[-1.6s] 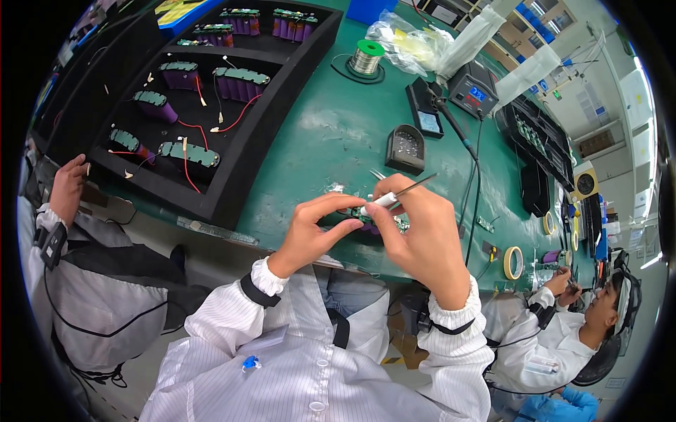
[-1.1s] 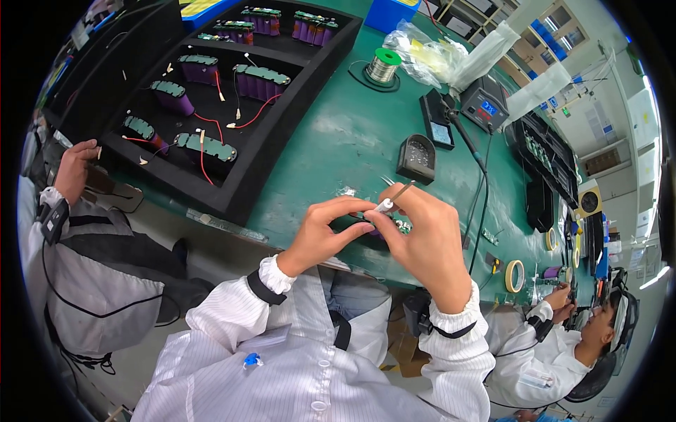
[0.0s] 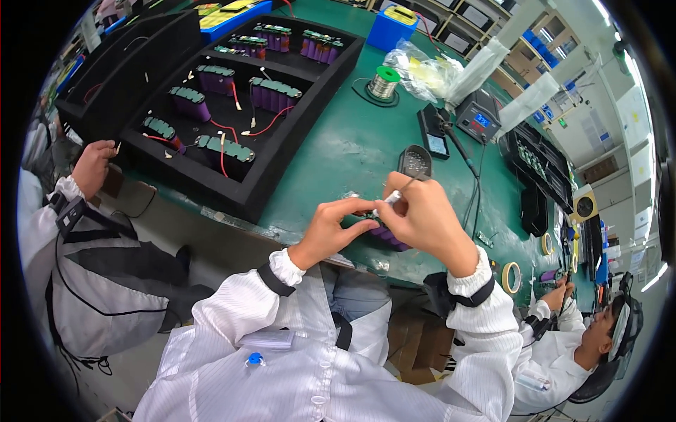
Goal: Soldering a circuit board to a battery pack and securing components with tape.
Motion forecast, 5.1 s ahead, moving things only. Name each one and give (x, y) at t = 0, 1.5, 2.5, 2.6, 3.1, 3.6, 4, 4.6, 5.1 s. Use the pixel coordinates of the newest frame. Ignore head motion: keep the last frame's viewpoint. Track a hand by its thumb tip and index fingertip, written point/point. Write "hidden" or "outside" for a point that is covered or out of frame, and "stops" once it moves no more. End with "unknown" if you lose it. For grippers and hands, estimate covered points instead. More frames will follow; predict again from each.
white-handled screwdriver tool: (395, 195) (417, 203) (392, 191) (393, 197) (388, 192) (391, 188) (400, 195) (391, 188) (397, 193)
left hand: (373, 224)/(375, 206) (380, 237)/(382, 212) (381, 214)/(380, 199) (378, 214)/(379, 198) (377, 219)/(372, 198) (383, 215)/(377, 193) (396, 218)/(383, 204) (377, 211)/(378, 192) (365, 218)/(368, 210)
right hand: (375, 209)/(385, 202) (395, 225)/(385, 214) (380, 204)/(392, 193) (380, 210)/(391, 196) (378, 205)/(379, 189) (381, 201)/(383, 185) (398, 204)/(393, 184) (385, 199)/(381, 180) (400, 200)/(389, 180)

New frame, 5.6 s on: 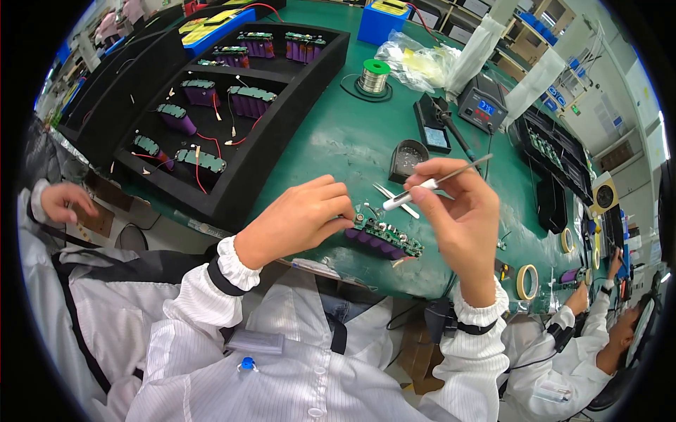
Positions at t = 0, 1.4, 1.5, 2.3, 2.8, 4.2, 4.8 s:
white-handled screwdriver tool: (430, 185) (402, 184) (401, 185) (391, 186) (376, 193) (387, 220) (366, 193)
purple battery pack with green circuit board: (383, 237) (382, 244) (382, 244) (380, 245) (371, 243) (382, 248) (378, 244)
left hand: (345, 228)/(343, 219) (345, 235)/(346, 225) (346, 236)/(346, 225) (341, 231)/(342, 225) (324, 211)/(327, 200) (349, 246)/(360, 224) (352, 245)/(360, 218)
right hand: (418, 189)/(420, 167) (389, 188)/(391, 169) (389, 188)/(390, 171) (381, 187)/(382, 171) (364, 196)/(368, 180) (364, 230)/(356, 222) (350, 202)/(355, 198)

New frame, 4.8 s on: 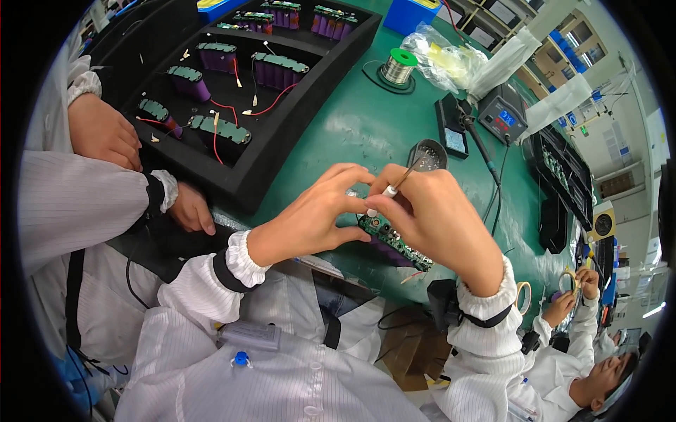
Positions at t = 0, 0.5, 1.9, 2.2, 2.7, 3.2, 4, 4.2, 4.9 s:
white-handled screwdriver tool: (392, 190) (408, 204) (400, 194) (393, 193) (406, 195) (400, 195) (394, 195) (400, 197) (472, 221)
left hand: (364, 239)/(377, 212) (368, 233)/(380, 202) (383, 219)/(391, 192) (382, 216)/(389, 187) (386, 217)/(391, 187) (391, 219)/(390, 184) (360, 220)/(367, 209) (362, 219)/(367, 210) (360, 219)/(362, 211)
right hand: (374, 197)/(379, 193) (388, 227)/(377, 222) (387, 207)/(386, 186) (390, 206)/(384, 183) (391, 205)/(385, 183) (392, 204)/(390, 173) (400, 207)/(381, 181) (398, 207)/(391, 179) (470, 231)/(483, 198)

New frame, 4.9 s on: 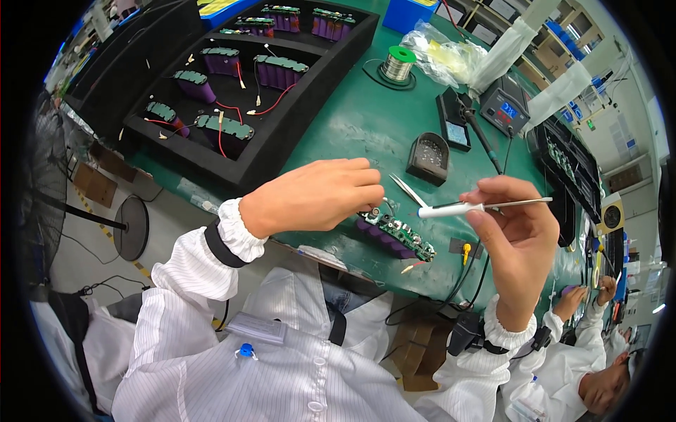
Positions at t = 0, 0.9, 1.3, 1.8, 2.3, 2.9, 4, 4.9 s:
white-handled screwdriver tool: (473, 208) (476, 270) (459, 227) (448, 229) stops
left hand: (362, 210)/(363, 202) (338, 188)/(341, 183) (326, 200)/(332, 194) (308, 196)/(313, 190) (370, 333)/(390, 329) (390, 313)/(412, 324) (269, 211)/(274, 202) (345, 216)/(368, 179)
right hand: (470, 215)/(481, 180) (472, 273)/(485, 262) (452, 252)/(450, 243) (413, 301)/(416, 294) (398, 295)/(371, 285) (557, 304)/(569, 290) (583, 230)/(559, 219) (441, 233)/(457, 221)

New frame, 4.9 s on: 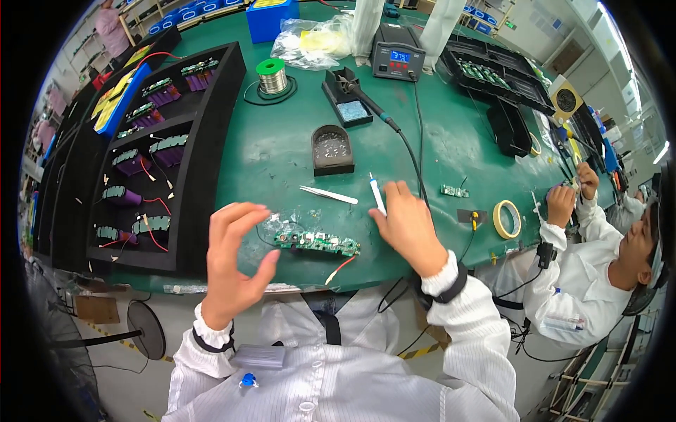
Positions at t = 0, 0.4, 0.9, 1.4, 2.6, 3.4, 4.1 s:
white-handled screwdriver tool: (380, 205) (436, 241) (479, 257) (484, 252) (376, 202) stops
left hand: (265, 253)/(260, 216) (284, 266)/(293, 246) (349, 302)/(352, 296) (318, 303)/(337, 285) (292, 245)/(282, 212) (289, 237)/(286, 211) (290, 236)/(288, 211)
right hand: (378, 212)/(387, 194) (426, 249)/(412, 225) (497, 265)/(478, 252) (477, 245)/(462, 239) (358, 249)/(359, 242) (350, 269)/(350, 262) (349, 268)/(349, 261)

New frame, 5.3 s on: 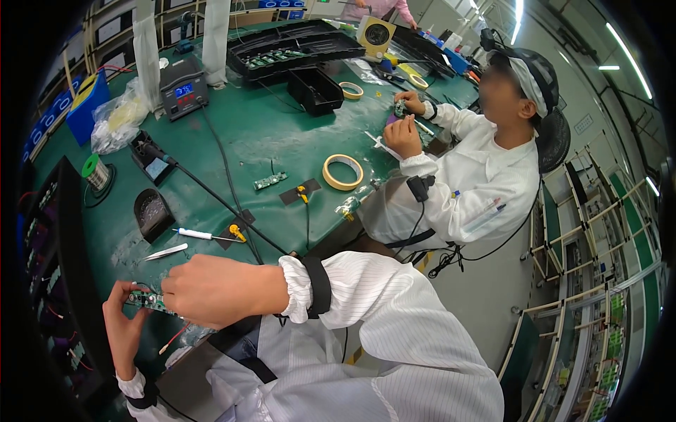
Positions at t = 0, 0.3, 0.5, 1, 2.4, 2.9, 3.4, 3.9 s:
left hand: (145, 313)/(136, 294) (147, 313)/(137, 293) (145, 314)/(135, 293) (157, 307)/(143, 288) (159, 309)/(144, 291) (147, 310)/(138, 291) (146, 312)/(137, 293) (153, 307)/(142, 288)
right hand: (192, 311)/(189, 301) (194, 308)/(193, 300) (194, 313)/(192, 305) (203, 307)/(204, 302) (203, 314)/(197, 307) (201, 306)/(197, 298) (189, 314)/(187, 306) (239, 203)/(232, 194)

